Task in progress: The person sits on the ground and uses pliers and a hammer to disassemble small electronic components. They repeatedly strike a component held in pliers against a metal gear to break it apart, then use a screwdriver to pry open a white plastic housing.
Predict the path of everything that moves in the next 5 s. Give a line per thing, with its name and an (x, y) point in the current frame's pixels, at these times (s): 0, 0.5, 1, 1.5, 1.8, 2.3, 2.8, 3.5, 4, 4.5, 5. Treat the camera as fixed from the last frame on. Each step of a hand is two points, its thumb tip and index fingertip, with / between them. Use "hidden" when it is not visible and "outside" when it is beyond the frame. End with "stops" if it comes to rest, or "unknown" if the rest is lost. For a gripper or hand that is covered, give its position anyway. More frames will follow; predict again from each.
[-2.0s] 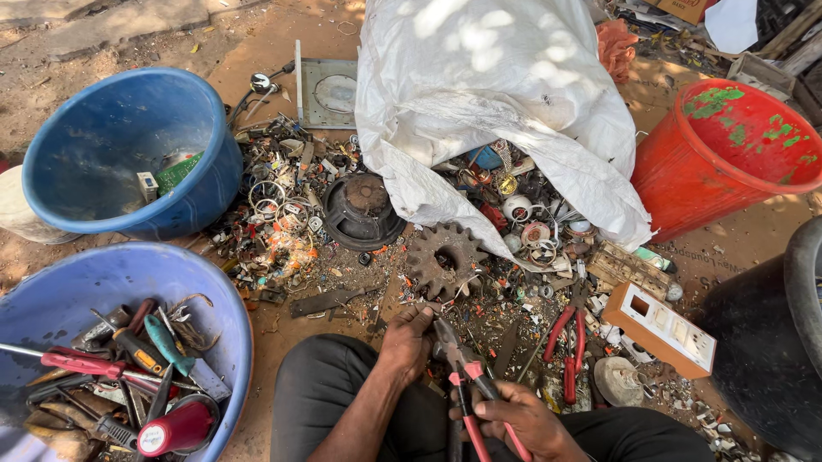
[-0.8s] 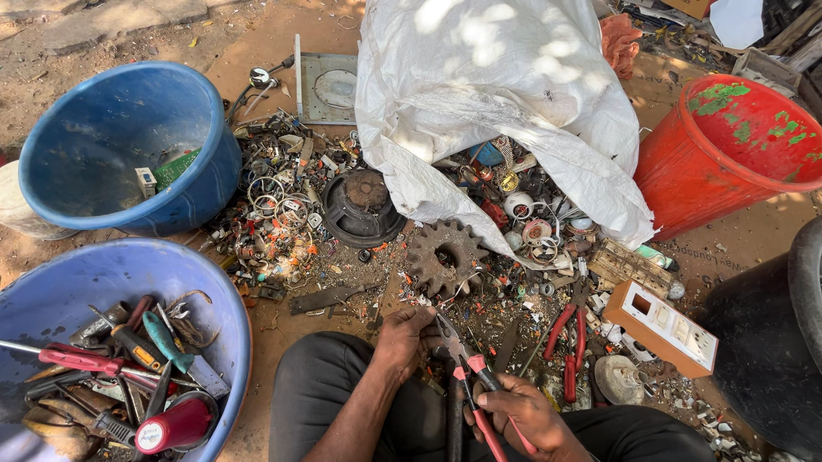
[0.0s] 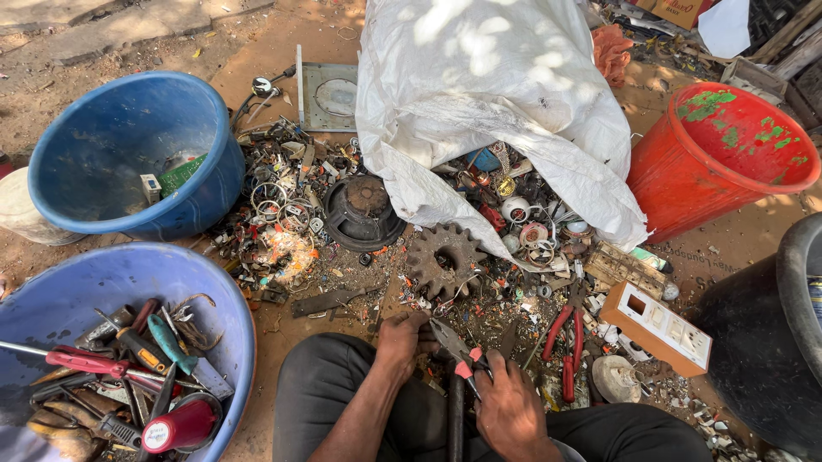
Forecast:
pliers with red and black handles: (467, 361) (466, 362) (467, 371) (458, 401) stops
small electronic component: (428, 321) (425, 322) (422, 333) (455, 350) (458, 362) (455, 373) (454, 367) stops
left hand: (424, 311)/(430, 315) (428, 309)/(424, 324) (418, 303)/(416, 313) (453, 332)/(450, 344) (457, 346)/(453, 360) (454, 356)/(451, 369) (454, 352)/(452, 365) (451, 350)/(454, 358) stops
right hand: (482, 398)/(480, 373) (482, 407)/(479, 376) (468, 415)/(471, 385) (460, 352)/(460, 351) (464, 369)/(467, 363) (463, 382)/(463, 368) (461, 373)/(456, 359) (460, 373)/(458, 365) (461, 371)/(460, 361) (463, 374)/(460, 359) (478, 360)/(467, 353)

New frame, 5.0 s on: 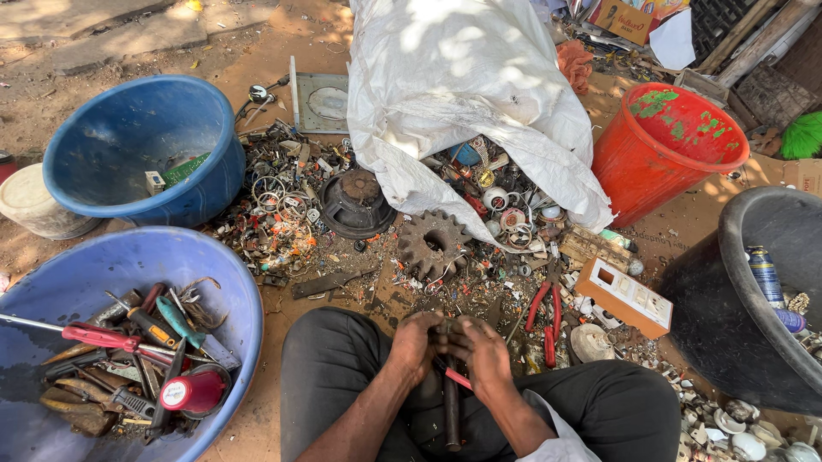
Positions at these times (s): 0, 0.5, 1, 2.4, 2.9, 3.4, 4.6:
small dark metal part: hidden hidden hidden (495, 258) (479, 293) (458, 301) hidden
left hand: (438, 313)/(440, 321) (440, 319)/(477, 326) (374, 289)/(394, 290) (438, 307)/(434, 312) (454, 299)/(460, 307) (443, 302)/(447, 300) (422, 293)/(419, 290)
right hand: (465, 326)/(455, 322) (484, 318)/(458, 320) (568, 361)/(561, 359) (496, 271)/(493, 263) (485, 292)/(485, 282) (476, 303)/(472, 286) (500, 291)/(511, 286)

